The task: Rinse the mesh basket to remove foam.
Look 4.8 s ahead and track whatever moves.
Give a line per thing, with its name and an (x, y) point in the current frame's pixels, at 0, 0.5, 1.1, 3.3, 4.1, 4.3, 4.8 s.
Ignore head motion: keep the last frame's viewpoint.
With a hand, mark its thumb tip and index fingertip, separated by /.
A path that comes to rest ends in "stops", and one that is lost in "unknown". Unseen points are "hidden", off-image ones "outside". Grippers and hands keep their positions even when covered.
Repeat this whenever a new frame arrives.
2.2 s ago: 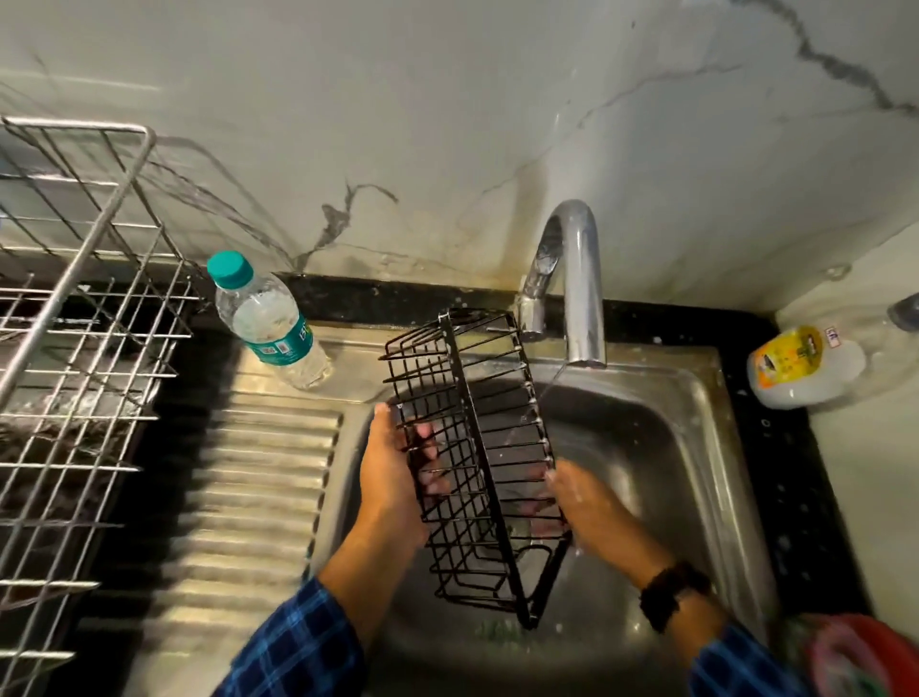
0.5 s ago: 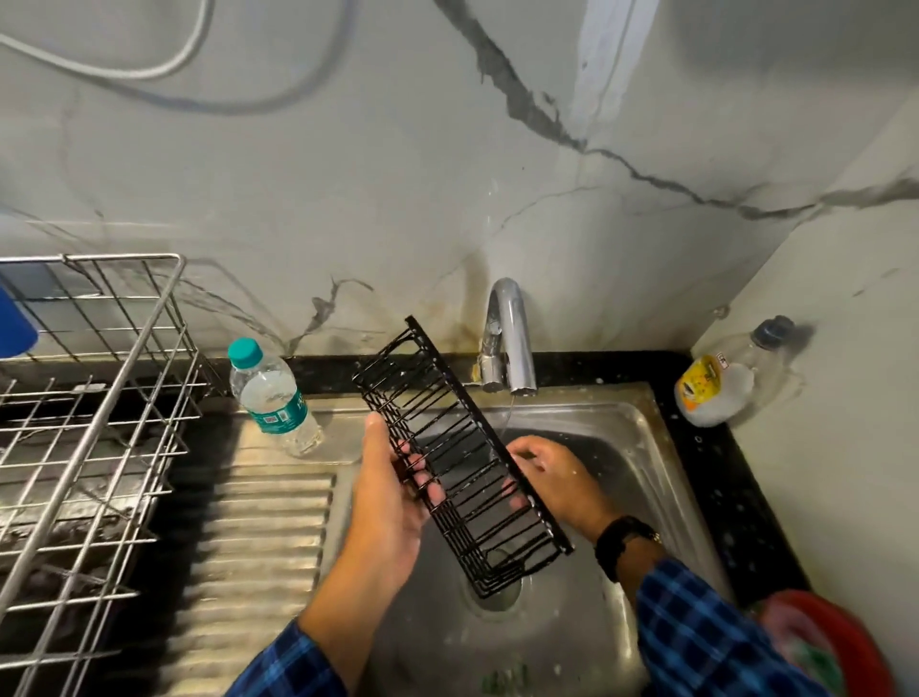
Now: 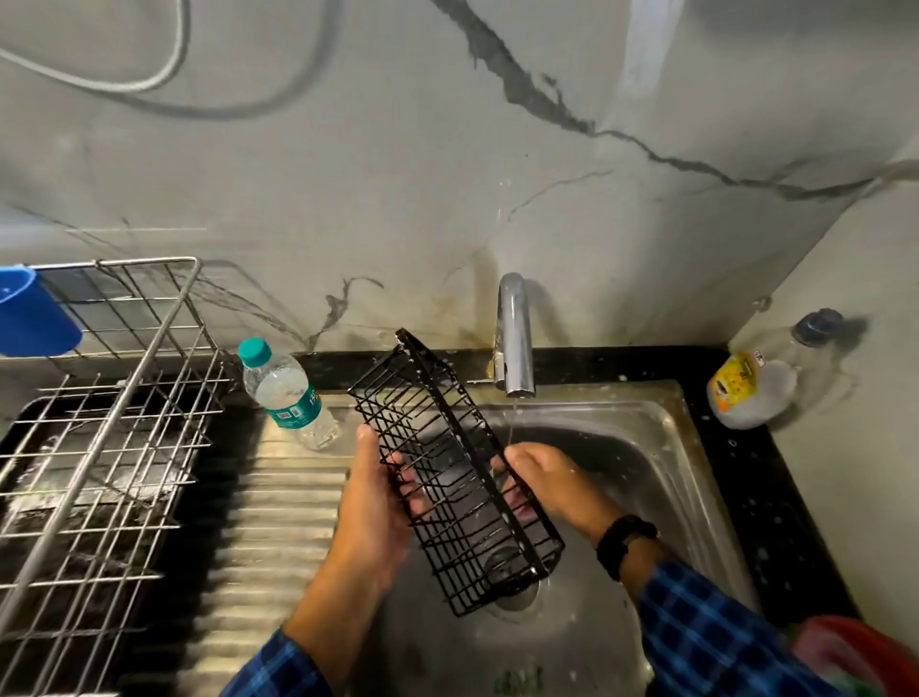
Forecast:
black wire mesh basket: (457, 474) (479, 505) (477, 533) (509, 563) (533, 562) (529, 558) (536, 547)
left hand: (368, 419)/(407, 458) (395, 429)/(430, 470) (417, 442)/(438, 480) (461, 447)/(488, 487) (505, 453)/(517, 450) (498, 452)/(514, 441) (500, 459)/(507, 457)
right hand: (506, 454)/(493, 462) (505, 434)/(491, 443) (500, 428)/(495, 435) (538, 438)/(552, 471) (538, 428)/(553, 439) (535, 421)/(551, 434) (560, 425)/(578, 451)

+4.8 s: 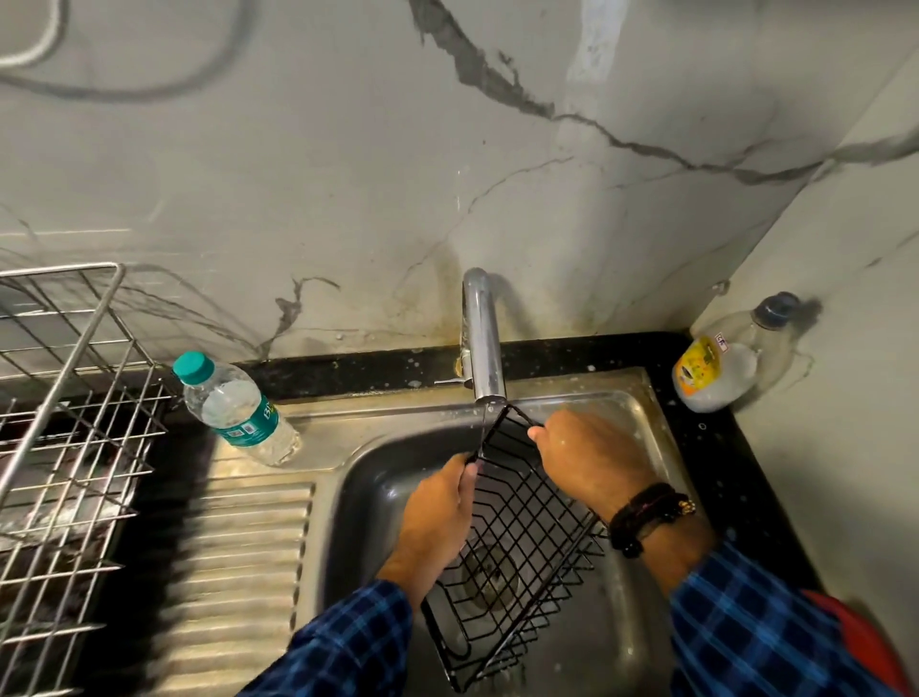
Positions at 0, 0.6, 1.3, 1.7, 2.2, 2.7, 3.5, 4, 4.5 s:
black wire mesh basket: (513, 549) (502, 525) (502, 542) (499, 490) (510, 519) (522, 558) (509, 518) (484, 511) (488, 532)
left hand: (472, 461)/(479, 457) (457, 448)/(471, 441) (492, 459)/(479, 457) (471, 462)/(482, 433) (410, 487)/(429, 467) (465, 520)/(445, 478) (442, 431)/(463, 444) (420, 422)/(462, 449) (430, 414)/(476, 446)
right hand: (531, 423)/(550, 449) (510, 440)/(535, 474) (499, 462)/(476, 445) (507, 454)/(490, 444) (509, 483)/(528, 474) (488, 525)/(456, 453) (547, 443)/(524, 415) (522, 428)/(530, 390) (509, 458)/(492, 410)

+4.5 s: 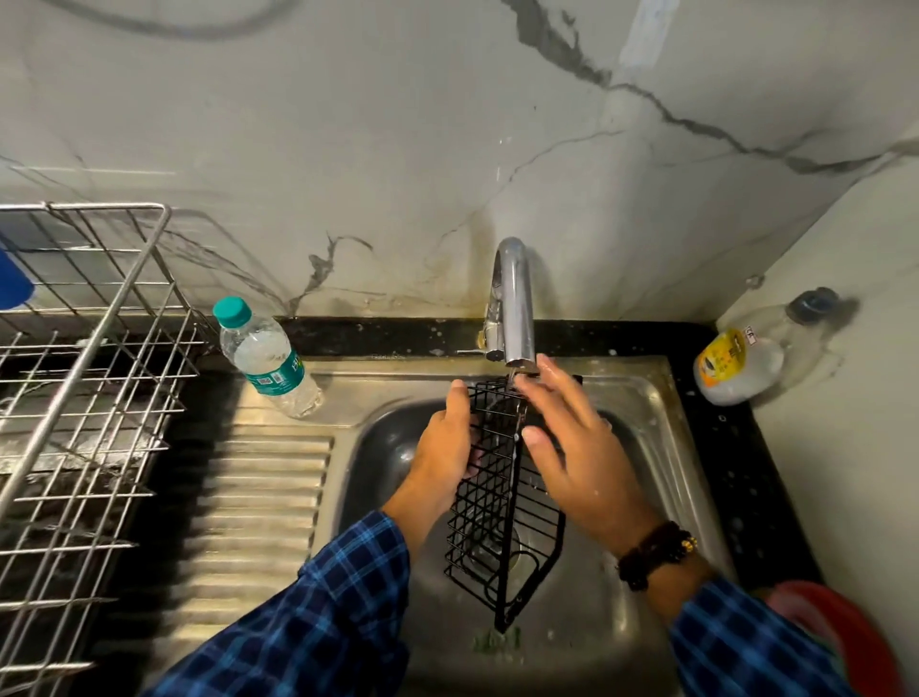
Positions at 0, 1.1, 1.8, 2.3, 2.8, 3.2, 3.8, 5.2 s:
black wire mesh basket: (503, 496) (508, 481) (498, 472) (487, 478) (487, 474) (488, 469) (499, 473) (622, 411)
left hand: (454, 379)/(495, 415) (411, 423)/(459, 439) (475, 437)/(496, 456) (505, 490)/(487, 534) (457, 460)/(477, 471) (385, 450)/(428, 469) (412, 397)/(406, 360) (507, 369)/(538, 397)
right hand: (531, 425)/(517, 378) (510, 428)/(486, 424) (517, 394)/(514, 382) (510, 381)/(497, 415) (544, 429)/(499, 442) (552, 463)/(544, 474) (553, 442)/(552, 455) (524, 439)/(528, 447)

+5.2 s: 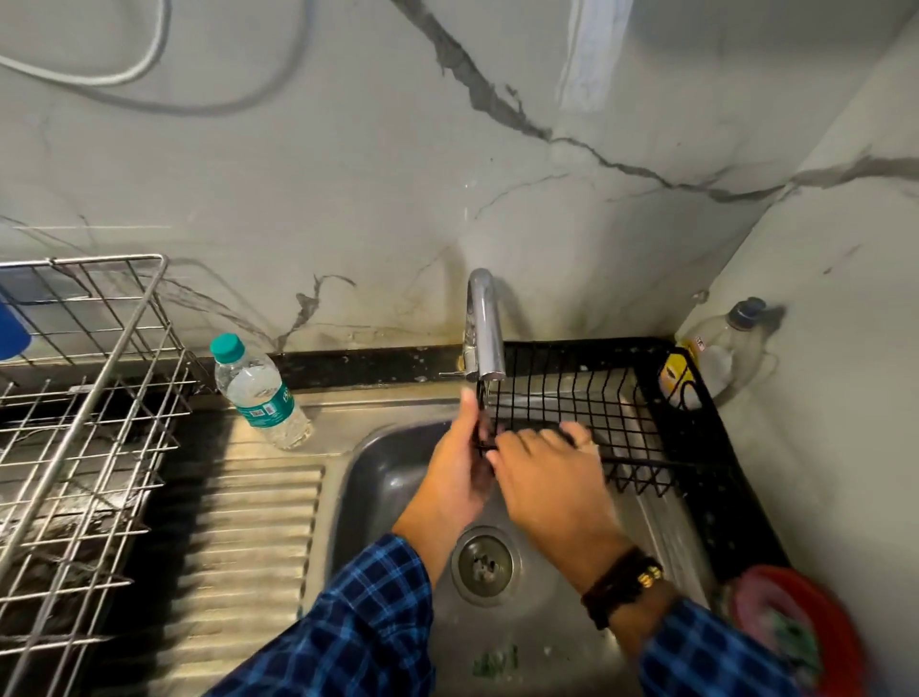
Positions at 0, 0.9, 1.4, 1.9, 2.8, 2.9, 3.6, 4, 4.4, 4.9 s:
black wire mesh basket: (589, 417) (536, 429) (513, 440) (545, 488) (540, 458) (550, 463) (489, 464) (447, 495) (443, 501) (408, 500)
left hand: (483, 385)/(514, 411) (413, 391)/(441, 366) (377, 423)/(414, 412) (425, 462)/(448, 453) (426, 456)/(447, 442) (425, 449)/(451, 437) (409, 470)/(404, 464) (362, 537)/(348, 524) (352, 535)/(362, 515) (301, 533)/(312, 524)
right hand: (503, 449)/(508, 457) (450, 450)/(457, 497) (529, 453)/(528, 482) (465, 423)/(455, 430) (398, 446)/(410, 460) (402, 475)/(418, 505) (580, 521)/(538, 500) (470, 578)/(488, 511) (515, 430)/(526, 404) (513, 440)/(501, 460)

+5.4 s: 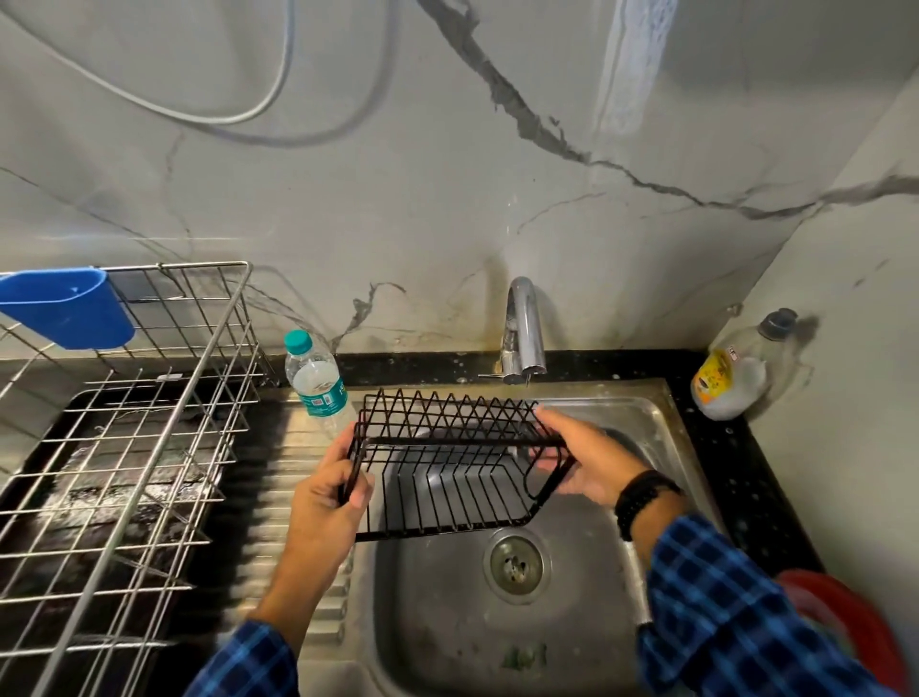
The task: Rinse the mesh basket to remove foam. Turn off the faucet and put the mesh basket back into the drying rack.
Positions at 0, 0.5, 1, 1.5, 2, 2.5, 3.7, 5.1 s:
black wire mesh basket: (452, 463) (478, 462) (477, 458) (461, 448) (471, 452) (489, 491) (552, 530) (520, 534)
left hand: (369, 480)/(386, 472) (359, 463)/(379, 456) (429, 438)/(377, 407) (377, 428)/(373, 402) (369, 428)/(384, 415) (396, 436)/(402, 444) (481, 379)/(489, 374) (337, 457)/(382, 466)
right hand: (534, 413)/(528, 429) (552, 450)/(547, 420) (529, 424)/(573, 433) (528, 403)/(555, 360) (502, 387)/(527, 375) (559, 469)/(603, 440) (609, 508)/(660, 484) (584, 521)/(626, 468)

